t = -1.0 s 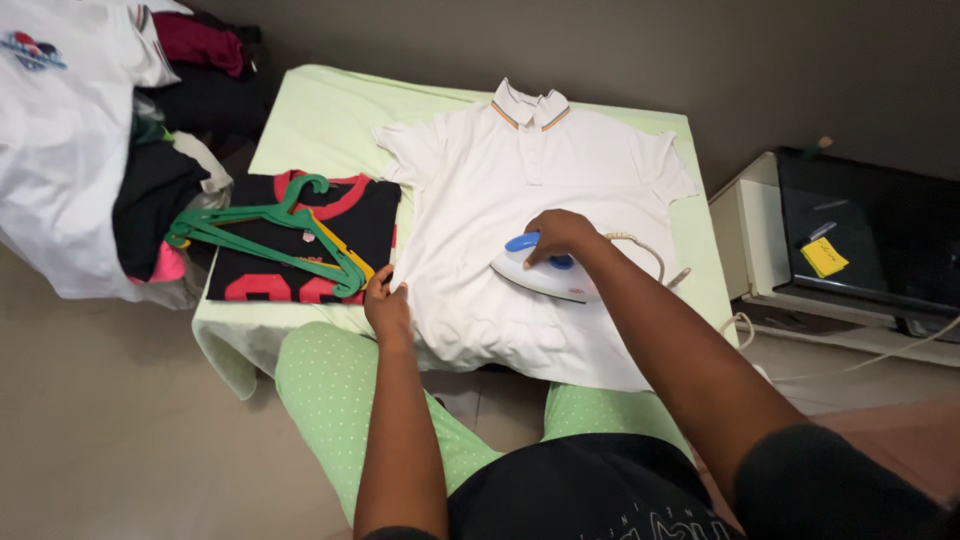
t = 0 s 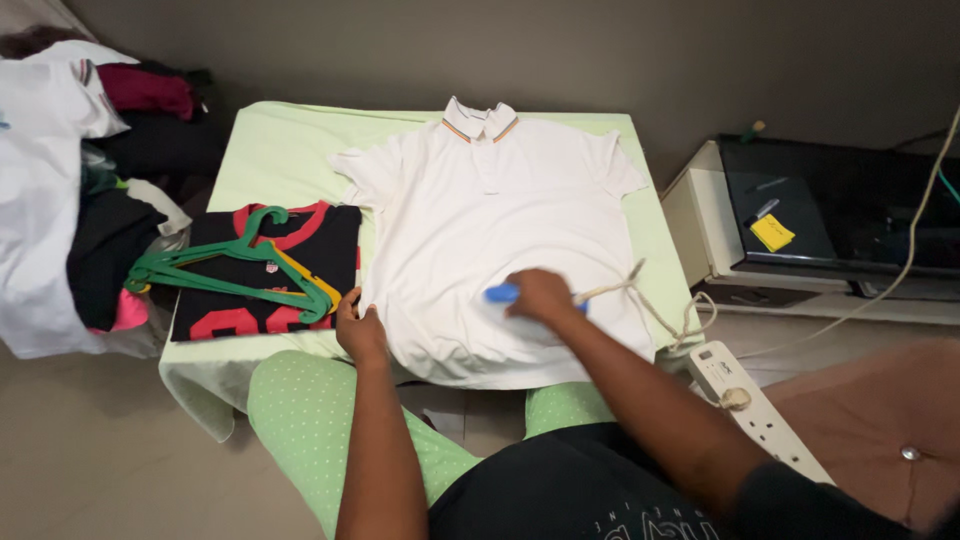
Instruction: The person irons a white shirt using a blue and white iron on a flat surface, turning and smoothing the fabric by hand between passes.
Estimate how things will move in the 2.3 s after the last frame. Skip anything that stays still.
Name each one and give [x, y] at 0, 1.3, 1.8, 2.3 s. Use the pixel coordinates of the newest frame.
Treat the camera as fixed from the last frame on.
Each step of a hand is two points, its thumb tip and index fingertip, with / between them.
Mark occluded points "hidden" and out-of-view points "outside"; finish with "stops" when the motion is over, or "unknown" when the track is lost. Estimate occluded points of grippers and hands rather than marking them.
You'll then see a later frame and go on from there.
blue and white iron: [533, 310] [550, 252] [492, 290] [508, 225]
left hand: [373, 306]/[359, 290] [500, 345]/[502, 344] [497, 347]/[501, 349] [489, 330]/[490, 331]
right hand: [508, 317]/[507, 287] [529, 249]/[535, 223] [476, 296]/[476, 268] [489, 222]/[499, 200]

